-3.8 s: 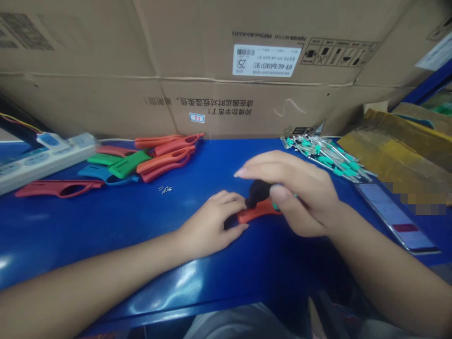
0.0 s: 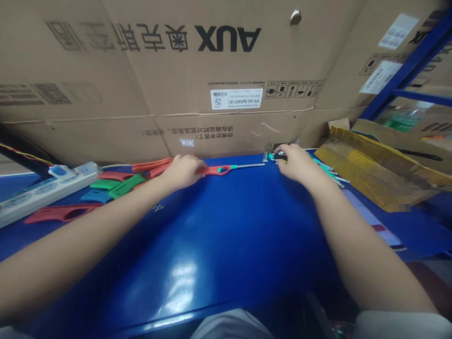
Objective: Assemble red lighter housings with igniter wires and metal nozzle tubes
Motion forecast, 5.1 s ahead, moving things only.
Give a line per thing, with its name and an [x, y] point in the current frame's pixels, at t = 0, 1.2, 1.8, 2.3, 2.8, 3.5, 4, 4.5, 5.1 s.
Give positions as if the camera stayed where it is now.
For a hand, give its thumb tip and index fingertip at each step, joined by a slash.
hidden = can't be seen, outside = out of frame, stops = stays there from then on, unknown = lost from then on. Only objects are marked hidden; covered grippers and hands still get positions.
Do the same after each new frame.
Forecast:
assembled red lighter with metal nozzle: [220, 170] [216, 159] stops
black and yellow screwdriver: [280, 156] hidden [306, 193] hidden hidden [299, 194] stops
red lighter housing half: [152, 185] [152, 185] [152, 185] [153, 182] [158, 182] [213, 215] [211, 212] [207, 214] [211, 211]
red lighter housing half: [152, 183] [152, 183] [152, 183] [152, 179] [156, 181] [210, 213] [225, 212] [221, 238] [213, 229]
left hand: [202, 172]/[205, 171] [205, 174]/[207, 168] [158, 187]/[158, 178] [150, 190]/[148, 183] [148, 188]/[151, 182] [206, 223]/[211, 208] [204, 222]/[209, 201] [204, 222]/[208, 204] [200, 225]/[211, 219]

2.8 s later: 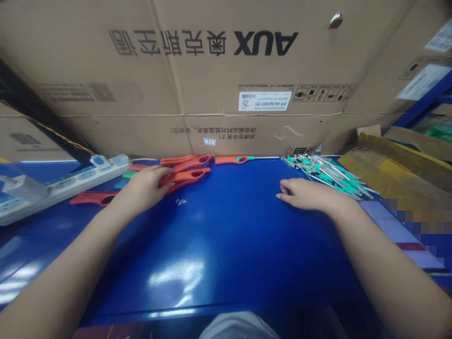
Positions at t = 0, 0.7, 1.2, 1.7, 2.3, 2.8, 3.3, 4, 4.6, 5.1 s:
red lighter housing half: [187, 176] [237, 211] [235, 208] [231, 208] [233, 207] [231, 205] [235, 202] [228, 204] [229, 206] [226, 203]
red lighter housing half: [187, 174] [237, 209] [250, 210] [245, 234] [239, 225] [238, 226] [240, 223] [236, 223] [232, 224] [232, 224]
left hand: [174, 181]/[175, 176] [226, 220]/[232, 205] [225, 219]/[230, 198] [226, 218]/[230, 201] [221, 221]/[232, 217] [232, 242]/[236, 216] [227, 231]/[231, 222] [219, 233]/[214, 224] [215, 232]/[215, 222] [215, 233]/[213, 224]
right hand: [278, 195]/[288, 198] [255, 221]/[258, 221] [264, 202]/[268, 212] [261, 225]/[259, 218] [255, 221]/[259, 220] [253, 218]/[255, 217] [322, 174]/[322, 169] [332, 166]/[332, 164] [327, 170]/[329, 168] [333, 157]/[332, 157]

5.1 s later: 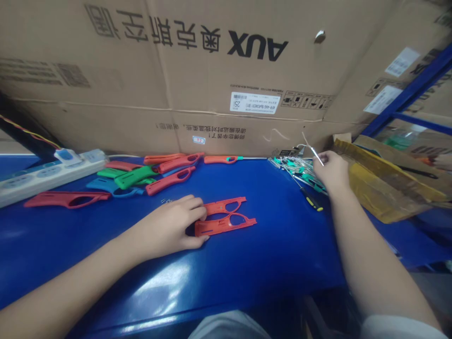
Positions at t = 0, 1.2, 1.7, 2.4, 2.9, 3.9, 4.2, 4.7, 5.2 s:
metal nozzle tube with igniter wires: [321, 161] [250, 205] [250, 210] [252, 217] [251, 214] [247, 207] [245, 216] [247, 224] [246, 220]
left hand: [204, 234]/[203, 225] [212, 227]/[213, 219] [208, 213]/[211, 210] [206, 212]/[213, 208] [212, 222]/[217, 211] [215, 217]/[214, 220] [218, 209]/[212, 230] [222, 212]/[216, 238] [221, 214]/[219, 231]
right hand: [314, 160]/[313, 160] [243, 212]/[251, 210] [245, 215]/[255, 214] [241, 224]/[254, 225] [242, 220]/[254, 220] [246, 211]/[232, 209] [237, 222]/[231, 224] [235, 233]/[245, 234] [238, 227]/[228, 229]

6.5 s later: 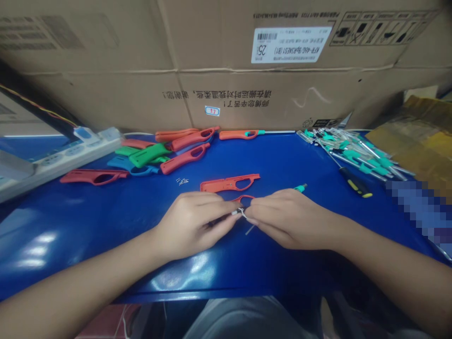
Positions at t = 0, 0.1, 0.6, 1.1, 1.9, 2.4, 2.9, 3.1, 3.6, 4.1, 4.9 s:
metal nozzle tube with igniter wires: [272, 202] [272, 202] [272, 203] [273, 204] [274, 211] [276, 215] [277, 212] stops
left hand: [238, 217]/[244, 210] [237, 218]/[243, 212] [236, 217]/[243, 211] [242, 221]/[244, 213] [238, 233]/[239, 234] [239, 242]/[242, 240] [238, 227]/[245, 219] [237, 226]/[243, 219] [241, 232]/[242, 226] [239, 227]/[244, 220] [240, 228]/[243, 221]
right hand: [253, 221]/[254, 225] [253, 221]/[253, 226] [254, 215]/[255, 223] [252, 220]/[258, 223] [252, 229]/[261, 238] [252, 232]/[259, 242] [254, 221]/[262, 230] [253, 221]/[258, 227] [250, 226]/[254, 232] [252, 225]/[252, 227] [255, 224]/[252, 226]

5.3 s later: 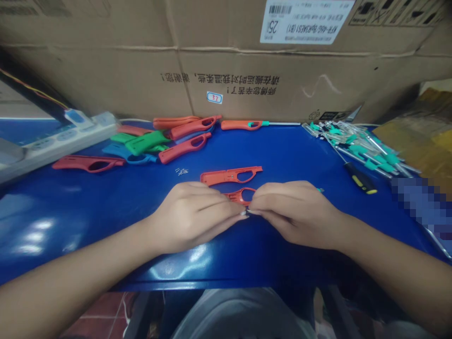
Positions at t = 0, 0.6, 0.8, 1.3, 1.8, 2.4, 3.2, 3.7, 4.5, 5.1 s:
left hand: [242, 218]/[243, 212] [246, 199]/[238, 223] [246, 200]/[239, 215] [243, 194]/[237, 202] [244, 192]/[241, 203] [242, 202]/[240, 210] [247, 203]/[243, 213] [246, 206]/[242, 217] [252, 203]/[245, 224] [252, 210]/[248, 231]
right hand: [261, 209]/[251, 215] [255, 212]/[250, 212] [253, 213]/[251, 211] [250, 208]/[253, 203] [249, 204]/[245, 209] [249, 204]/[250, 212] [250, 206]/[252, 210] [252, 204]/[252, 213] [252, 202]/[256, 207] [252, 200]/[263, 211]

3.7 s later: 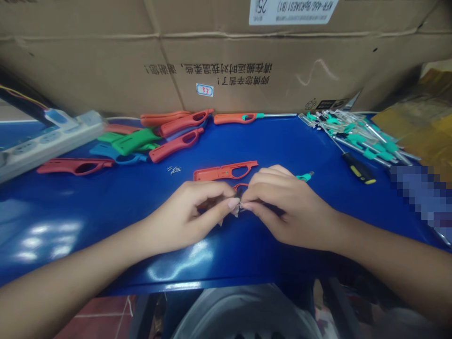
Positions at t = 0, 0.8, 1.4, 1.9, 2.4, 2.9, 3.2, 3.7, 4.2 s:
metal nozzle tube with igniter wires: [275, 192] [275, 192] [272, 194] [273, 198] [269, 201] [269, 203] [269, 204] [273, 206] [278, 203]
left hand: [239, 203]/[236, 215] [244, 200]/[239, 222] [245, 208]/[241, 230] [247, 207]/[241, 231] [246, 207]/[238, 229] [246, 216]/[236, 237] [249, 213]/[239, 235] [247, 214]/[234, 230] [243, 213]/[230, 222]
right hand: [245, 202]/[246, 211] [245, 200]/[250, 204] [245, 198]/[257, 208] [249, 205]/[257, 213] [252, 210]/[254, 216] [254, 216]/[257, 224] [255, 214]/[258, 226] [249, 212]/[253, 220] [247, 204]/[250, 213]

